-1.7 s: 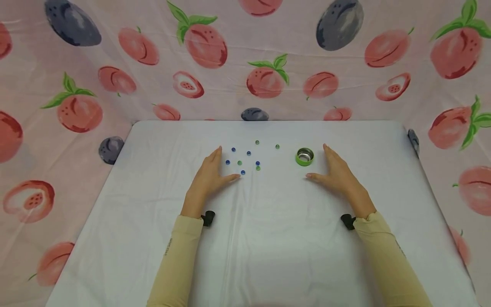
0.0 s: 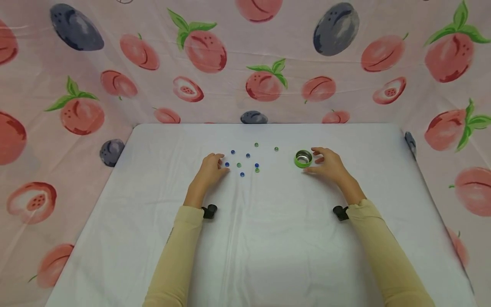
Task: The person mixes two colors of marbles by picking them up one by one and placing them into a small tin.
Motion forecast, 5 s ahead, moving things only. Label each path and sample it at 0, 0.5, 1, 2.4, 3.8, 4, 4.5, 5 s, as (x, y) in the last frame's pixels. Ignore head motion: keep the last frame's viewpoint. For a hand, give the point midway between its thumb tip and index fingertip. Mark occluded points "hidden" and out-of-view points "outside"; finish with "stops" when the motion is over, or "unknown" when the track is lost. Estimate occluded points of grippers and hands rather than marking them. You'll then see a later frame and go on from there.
blue glass marble: (227, 165) (227, 165) (227, 164) (227, 163) (237, 156) (239, 156) (243, 155) (247, 154)
left hand: (218, 162) (219, 164) (219, 165) (219, 164) (229, 156) (231, 156) (235, 155) (239, 154)

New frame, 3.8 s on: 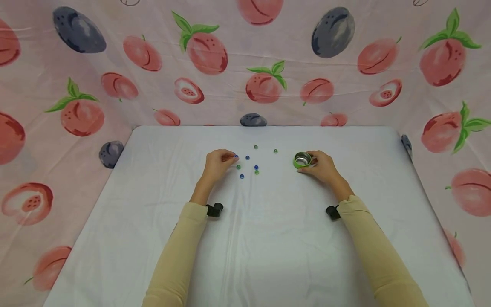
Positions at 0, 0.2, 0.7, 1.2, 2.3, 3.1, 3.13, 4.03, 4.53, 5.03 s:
blue glass marble: (236, 157) (238, 157) (243, 156) (247, 155) (258, 153) (265, 153) (266, 153) (273, 153) (277, 153) (283, 156)
left hand: (228, 157) (231, 157) (235, 156) (239, 155) (250, 154) (257, 154) (257, 154) (265, 155) (270, 155) (274, 156)

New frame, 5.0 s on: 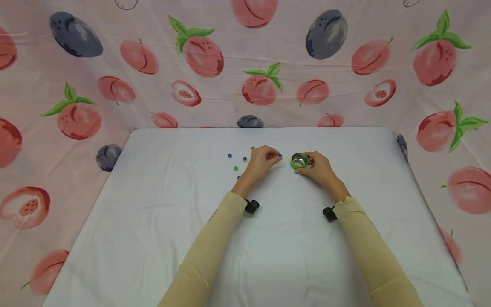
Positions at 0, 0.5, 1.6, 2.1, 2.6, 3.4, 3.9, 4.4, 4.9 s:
blue glass marble: (280, 156) (283, 157) (291, 160) (294, 160) (295, 160) hidden hidden hidden hidden
left hand: (272, 157) (276, 158) (282, 161) (285, 160) (286, 161) (285, 163) (284, 163) (281, 162) (279, 161)

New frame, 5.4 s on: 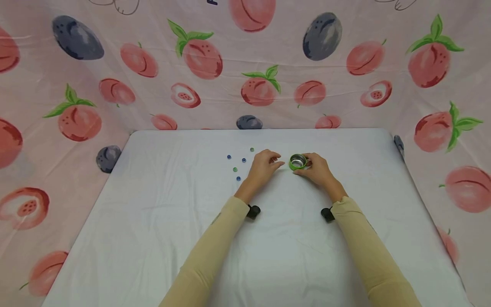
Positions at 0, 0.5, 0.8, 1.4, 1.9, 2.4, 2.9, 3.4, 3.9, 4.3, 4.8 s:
left hand: (274, 160) (265, 159) (260, 159) (253, 159) (248, 157) (242, 155) (237, 154) (231, 154) (226, 154) (223, 156) (222, 156)

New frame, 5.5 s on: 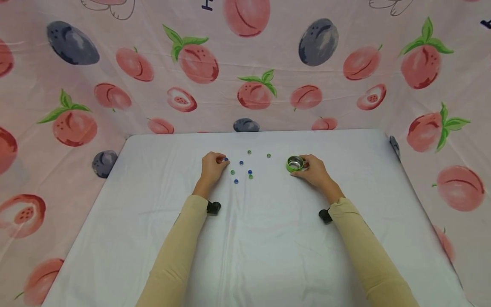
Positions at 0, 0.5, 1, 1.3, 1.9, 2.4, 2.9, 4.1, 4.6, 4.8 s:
blue glass marble: (226, 159) (227, 159) (227, 158) (229, 157) (233, 155) (236, 154) (239, 154) (249, 154) (253, 153) (254, 153)
left hand: (219, 160) (219, 160) (220, 157) (222, 156) (225, 154) (228, 153) (231, 153) (242, 153) (246, 153) (247, 153)

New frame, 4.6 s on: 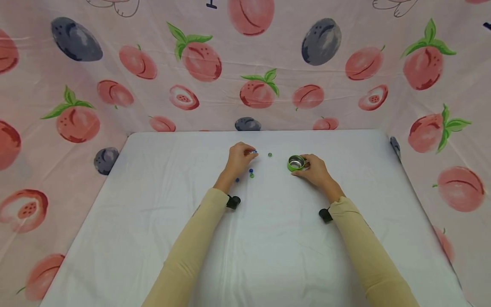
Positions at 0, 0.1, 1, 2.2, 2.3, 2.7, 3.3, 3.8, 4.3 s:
blue glass marble: (255, 152) (256, 152) (263, 153) (271, 154) (271, 154) (274, 155) (279, 158) (283, 159) (288, 161)
left hand: (248, 152) (249, 152) (255, 153) (263, 154) (264, 155) (267, 156) (272, 157) (276, 159) (280, 161)

